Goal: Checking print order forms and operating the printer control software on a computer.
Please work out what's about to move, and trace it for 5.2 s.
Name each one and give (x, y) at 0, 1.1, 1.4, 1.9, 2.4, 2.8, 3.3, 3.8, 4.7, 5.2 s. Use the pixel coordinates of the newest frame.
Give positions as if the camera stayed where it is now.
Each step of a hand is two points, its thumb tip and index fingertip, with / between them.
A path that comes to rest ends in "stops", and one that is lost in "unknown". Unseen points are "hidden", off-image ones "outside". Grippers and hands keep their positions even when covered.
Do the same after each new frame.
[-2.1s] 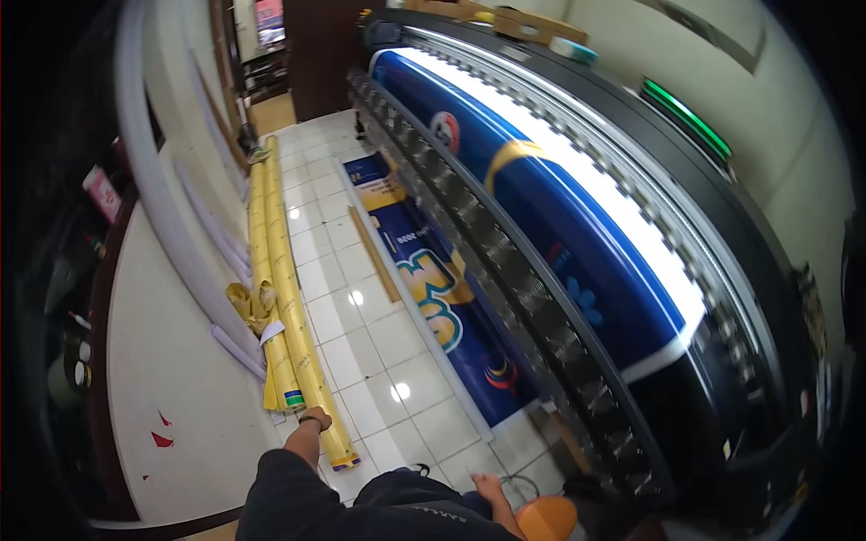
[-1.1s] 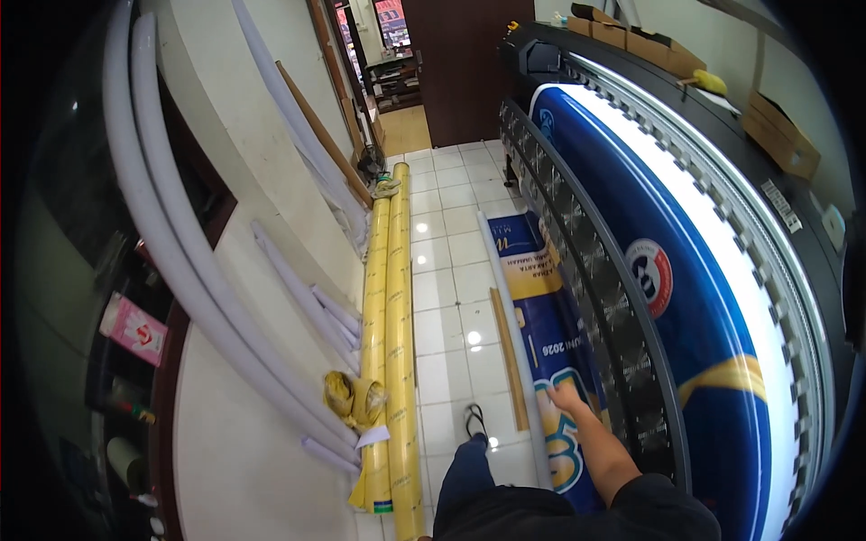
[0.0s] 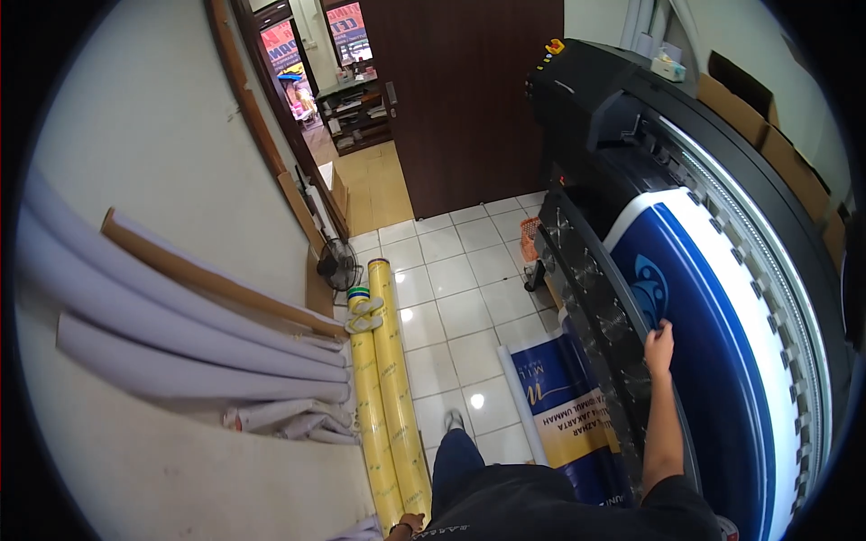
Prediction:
left hand: (430, 507)/(425, 514) (396, 301)/(394, 312) (382, 279)/(379, 289) (344, 192)/(342, 200) (355, 153)/(354, 159) (347, 171)/(345, 176) (352, 132)/(351, 137) (361, 95)/(361, 96) (374, 87)/(376, 87) (374, 86)/(377, 88)
right hand: (657, 336)/(665, 325) (540, 206)/(547, 202) (405, 162)/(409, 165) (443, 194)/(446, 199) (417, 160)/(419, 165) (415, 130)/(418, 133) (391, 118)/(392, 122) (381, 85)/(383, 85) stops

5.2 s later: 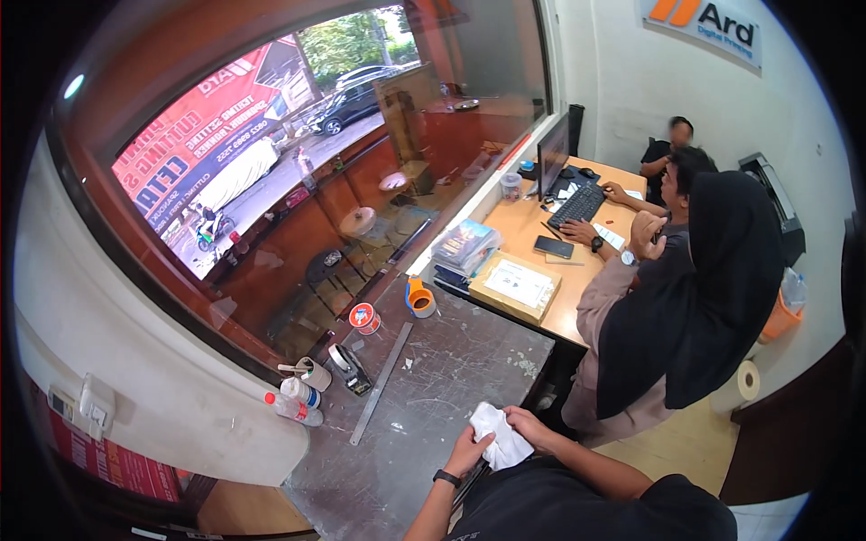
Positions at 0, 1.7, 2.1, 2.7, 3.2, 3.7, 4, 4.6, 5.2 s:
white paper tissue: (499, 437) (497, 431) (491, 418) (499, 412) (498, 401) (490, 401) (471, 431) (472, 466) (469, 474)
left hand: (492, 434)/(487, 424) (474, 429)/(477, 424) (461, 424)/(465, 419) (473, 416)/(483, 414) (465, 412)/(469, 406) (449, 407)/(449, 413) (440, 406)/(438, 413) (472, 428)/(469, 429) (482, 457)/(486, 449)
right hand: (501, 420)/(496, 415) (518, 405)/(521, 403) (514, 397)/(517, 404) (522, 394)/(510, 396) (526, 386)/(518, 394) (519, 393)/(517, 408) (496, 428)/(503, 441) (473, 472)/(471, 476) (474, 472)/(465, 473)

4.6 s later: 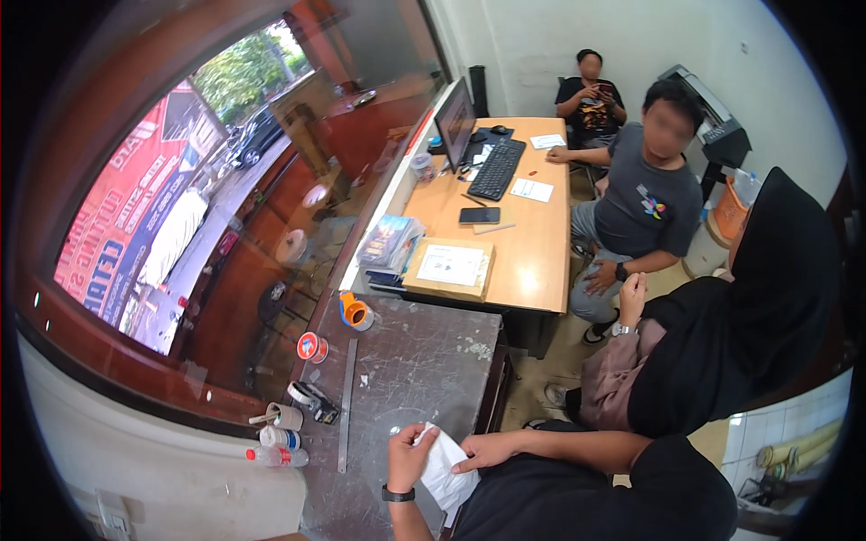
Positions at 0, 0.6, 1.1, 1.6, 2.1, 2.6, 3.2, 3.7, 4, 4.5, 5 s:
white paper tissue: (445, 471) (446, 478) (443, 457) (434, 428) (440, 409) (514, 354) (515, 333) (533, 303) (534, 323) (462, 413) (468, 434)
left hand: (438, 431)/(436, 432) (461, 453)/(464, 443) (448, 458)/(447, 441) (439, 432)/(437, 421) (456, 402)/(453, 391) (534, 344)/(546, 348) (512, 323)/(510, 325) (534, 293)/(535, 290) (528, 319)/(529, 308) (436, 387)/(443, 379) (437, 410)/(443, 401)
right hand: (453, 473)/(456, 475) (452, 474)/(446, 476) (450, 441)/(440, 452) (453, 417)/(437, 433) (473, 400)/(453, 413) (537, 358)/(517, 364) (526, 353)/(529, 355) (552, 336)/(546, 325) (552, 349)/(547, 338) (481, 440)/(472, 429) (489, 446)/(493, 425)

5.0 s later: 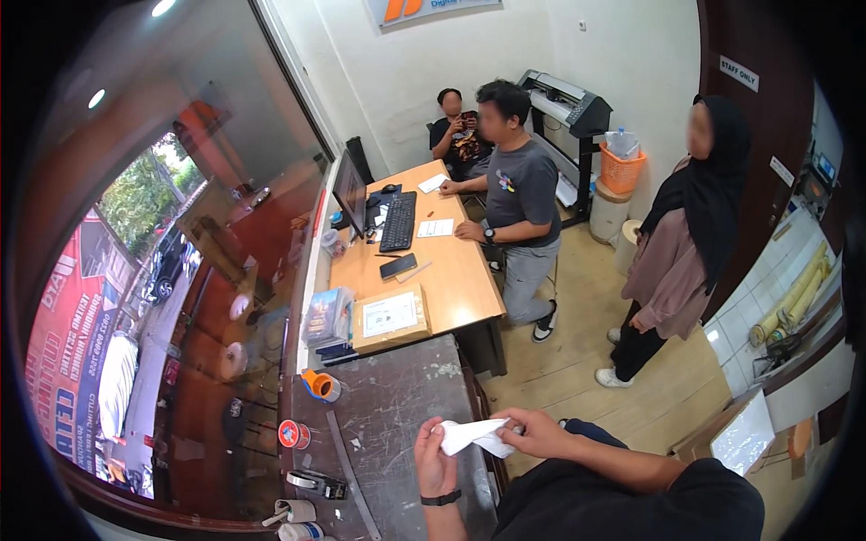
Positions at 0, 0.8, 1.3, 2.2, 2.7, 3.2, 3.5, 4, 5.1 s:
white paper tissue: (475, 436) (653, 202) (641, 183) (616, 202) (563, 243) (562, 344) (526, 337) (492, 373) (422, 410)
left hand: (436, 428)/(437, 419) (659, 202)/(658, 222) (640, 196)/(639, 211) (650, 210)/(633, 217) (603, 235)/(666, 148) (531, 213)/(553, 198) (535, 302)/(520, 287) (491, 363)/(487, 362) (419, 410)/(411, 417)
right hand: (499, 434)/(493, 417) (719, 189)/(693, 200) (683, 164)/(686, 176) (705, 196)/(646, 209) (550, 265)/(553, 273) (538, 319)/(540, 328) (536, 308)/(525, 308) (561, 326)/(545, 324) (645, 360)/(638, 382)

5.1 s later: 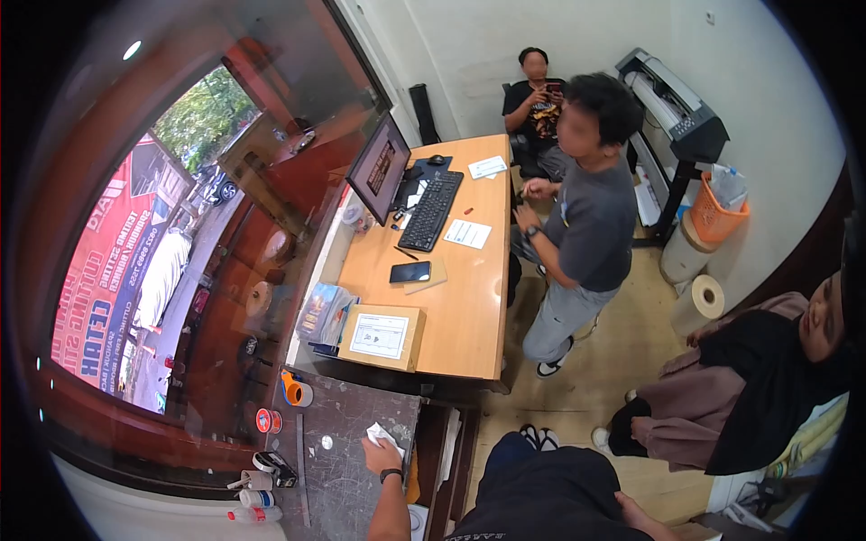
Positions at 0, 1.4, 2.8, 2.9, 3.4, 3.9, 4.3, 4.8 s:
white paper tissue: (383, 438) (382, 437) (475, 440) (479, 439) (483, 436) (458, 444) (700, 419) (528, 424)
small USB flash drive: hidden (557, 327) (509, 425) (517, 423) (526, 420) hidden hidden hidden
left hand: (378, 439)/(371, 441) (377, 438)/(369, 438) (473, 436)/(478, 426) (474, 435)/(480, 427) (475, 437)/(474, 432) (438, 435)/(438, 435) (457, 418)/(458, 413) (498, 418)/(511, 401)
right hand: (613, 493)/(598, 502) (554, 330)/(554, 330) (490, 429)/(497, 426) (501, 426)/(506, 427) (512, 421)/(517, 420) (477, 441)/(486, 438) (713, 424)/(721, 415) (511, 458)/(519, 451)

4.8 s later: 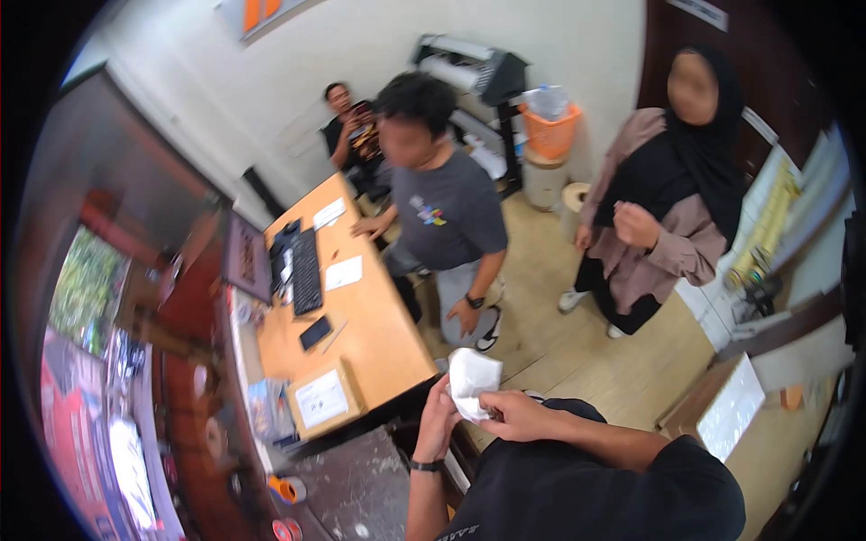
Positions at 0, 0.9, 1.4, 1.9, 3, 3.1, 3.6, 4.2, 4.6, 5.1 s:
white paper tissue: (472, 381) (368, 474) stops
small USB flash drive: hidden hidden hidden hidden hidden hidden (673, 333) (731, 290) (755, 268) (742, 244)
left hand: (449, 396)/(453, 377) (401, 461)/(370, 464) (414, 442)/(381, 440) (430, 441)/(408, 435) (447, 419)/(443, 422) (542, 415)/(530, 420) (568, 390)/(555, 397) (615, 330)/(603, 334) (665, 325)/(657, 329) (589, 398)/(575, 407)
right hand: (484, 420)/(486, 409) (459, 443)/(456, 435) (463, 443)/(466, 438) (478, 463)/(482, 455) (621, 427)/(618, 420) (661, 405)/(660, 401) (673, 336)/(671, 330) (722, 317)/(717, 316) (778, 265)/(753, 248) (761, 225)/(734, 220)

